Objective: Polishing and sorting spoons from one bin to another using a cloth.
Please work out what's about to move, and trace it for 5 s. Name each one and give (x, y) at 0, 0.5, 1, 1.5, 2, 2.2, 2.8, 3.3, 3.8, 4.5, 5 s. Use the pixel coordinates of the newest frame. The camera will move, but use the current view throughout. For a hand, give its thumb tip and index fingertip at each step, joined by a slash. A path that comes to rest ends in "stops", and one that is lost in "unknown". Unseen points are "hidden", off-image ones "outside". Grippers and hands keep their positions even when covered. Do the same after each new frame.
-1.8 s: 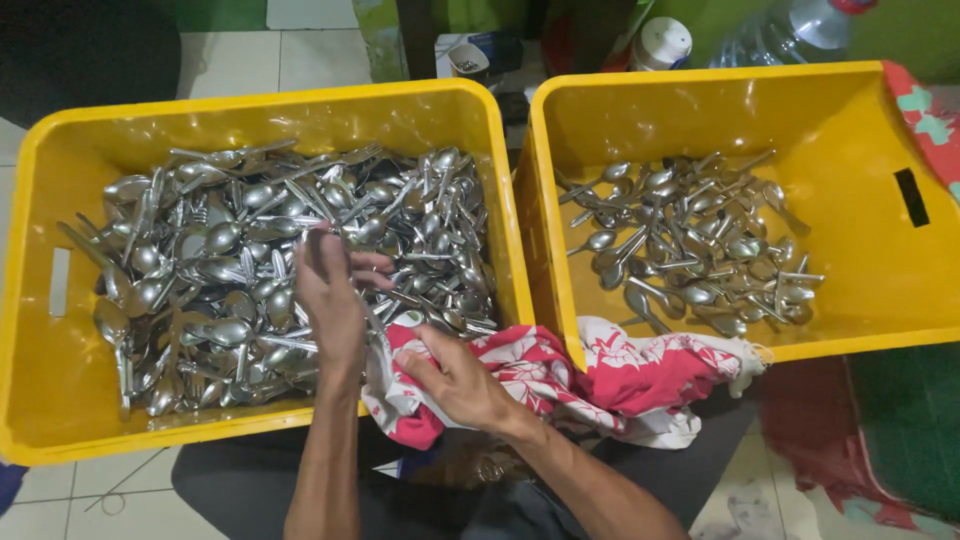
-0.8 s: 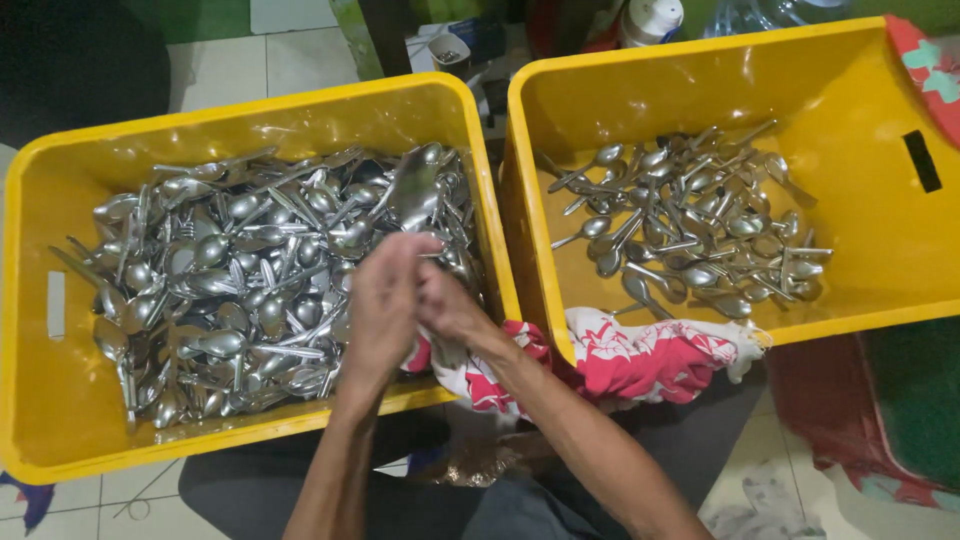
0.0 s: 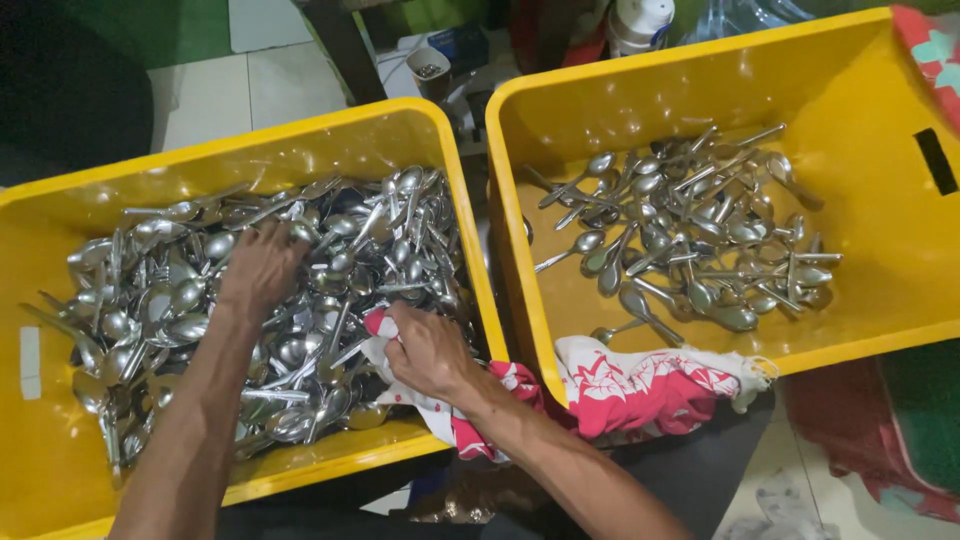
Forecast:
red and white floral cloth: (578, 390) (564, 401) (497, 392) (520, 373) (527, 384) (529, 385) (534, 384) (555, 382) (561, 375) (544, 386) (548, 379)
few steel spoons: hidden hidden (339, 312) (278, 324) (293, 314) (310, 337) (328, 320) (360, 336) (368, 327) (381, 294) (364, 317)
left hand: (285, 261)/(295, 253) (262, 317)/(248, 310) (333, 353)/(356, 354) (309, 335)/(351, 334) (313, 342)/(340, 345) (328, 355)/(348, 364) (322, 359)/(345, 364) (351, 359)/(372, 365) (364, 353)/(382, 362) (333, 324)/(338, 310) (336, 286)/(372, 269)
right hand: (401, 345)/(390, 323) (401, 313)/(391, 302) (350, 250)/(339, 241) (381, 293)/(370, 280) (402, 294)/(390, 286) (401, 279)/(396, 274) (394, 290)/(388, 283) (373, 303)/(376, 295) (383, 299)/(377, 293) (374, 305)/(374, 309) (374, 344)/(367, 345)

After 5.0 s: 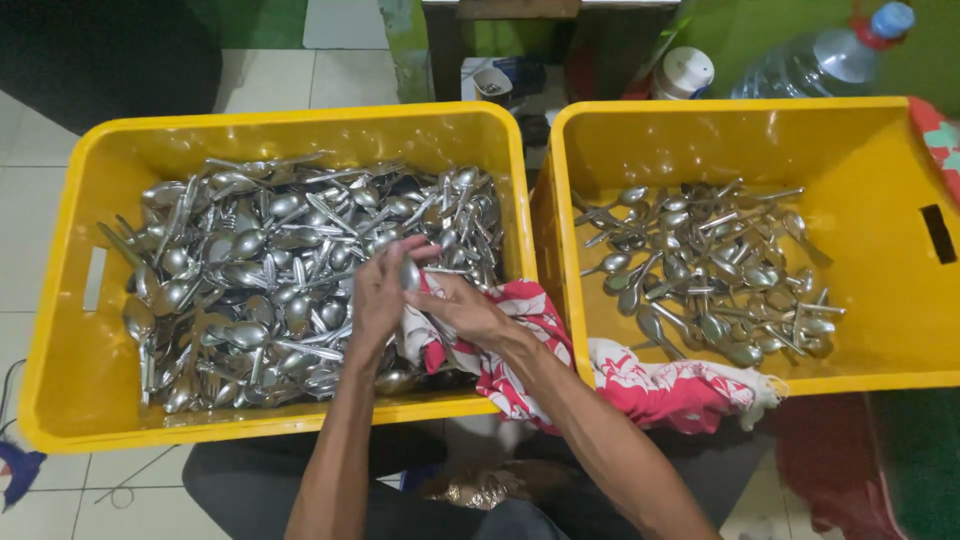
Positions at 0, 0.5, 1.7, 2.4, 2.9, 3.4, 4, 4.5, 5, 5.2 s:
red and white floral cloth: (570, 360) (568, 358) (578, 362) (568, 357) (568, 359) (566, 361) (564, 358) (568, 359) (556, 368) (523, 336)
few steel spoons: (410, 279) (395, 314) (449, 195) (333, 249) (413, 314) (381, 290) (376, 290) (372, 291) hidden hidden
left hand: (392, 244)/(423, 237) (347, 242)/(390, 235) (428, 265)/(459, 260) (334, 264)/(360, 272) (421, 325)/(428, 355) (381, 280)/(387, 253) (347, 264)/(376, 239) (329, 262)/(349, 239) (389, 228)/(397, 190) (449, 305)/(454, 284)
right hand: (414, 306)/(406, 306) (394, 288)/(383, 275) (441, 251)/(434, 246) (415, 280)/(403, 255) (405, 267)/(394, 270) (390, 306)/(383, 310) (381, 279)/(381, 275) (413, 310)/(408, 310) (446, 281)/(421, 265) (503, 204)/(454, 187)

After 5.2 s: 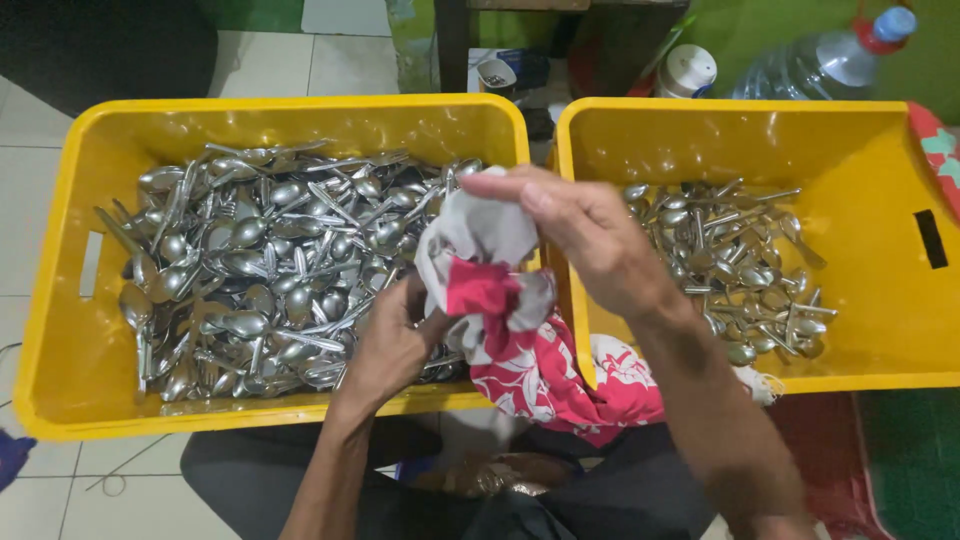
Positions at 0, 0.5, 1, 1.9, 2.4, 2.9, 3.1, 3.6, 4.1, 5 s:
red and white floral cloth: (533, 337) (553, 311) (500, 349) (728, 424) (631, 334) (624, 341) (629, 339) (619, 328) (613, 328) (625, 331)
few steel spoons: hidden hidden hidden hidden hidden hidden (368, 298) (409, 281) (412, 276) (437, 263)
left hand: (458, 305)/(461, 283) (476, 377)/(488, 368) (380, 269)/(410, 256) (671, 476)/(684, 411) (441, 339)/(451, 321) (374, 311)/(373, 304) (364, 342)/(357, 328) (401, 297)/(412, 305) (403, 298)/(413, 309) (418, 292)/(439, 308)
right hand: (520, 206)/(470, 188) (642, 91)/(606, 47) (638, 367)/(611, 357) (873, 232)/(785, 219) (488, 175)/(493, 160) (460, 218)/(460, 198) (451, 223)/(444, 205) (424, 261)/(423, 256) (429, 252)/(437, 256) (456, 225)/(436, 229)

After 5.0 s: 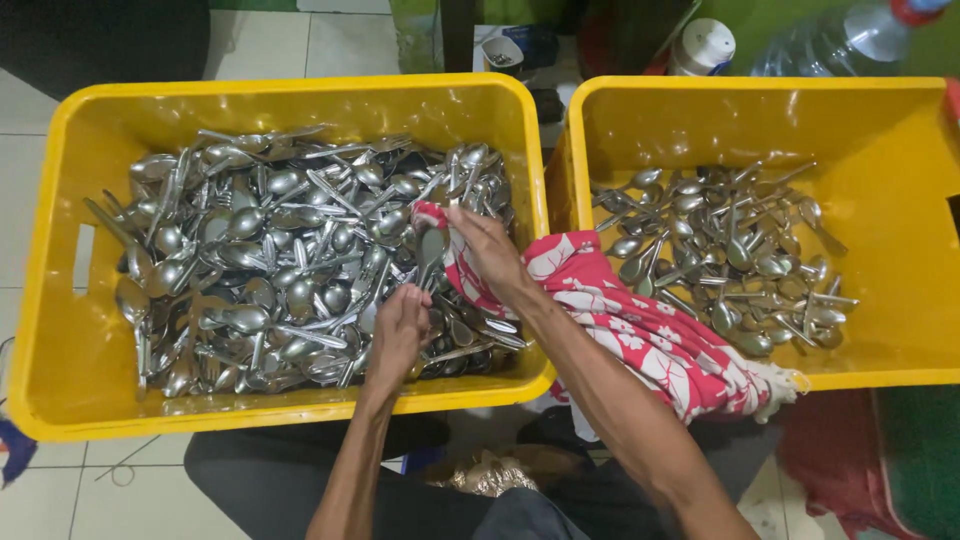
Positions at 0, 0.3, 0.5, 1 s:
right hand: (450, 218)/(428, 222) (419, 259)/(411, 240) (429, 222)/(417, 245) (453, 215)/(427, 231)

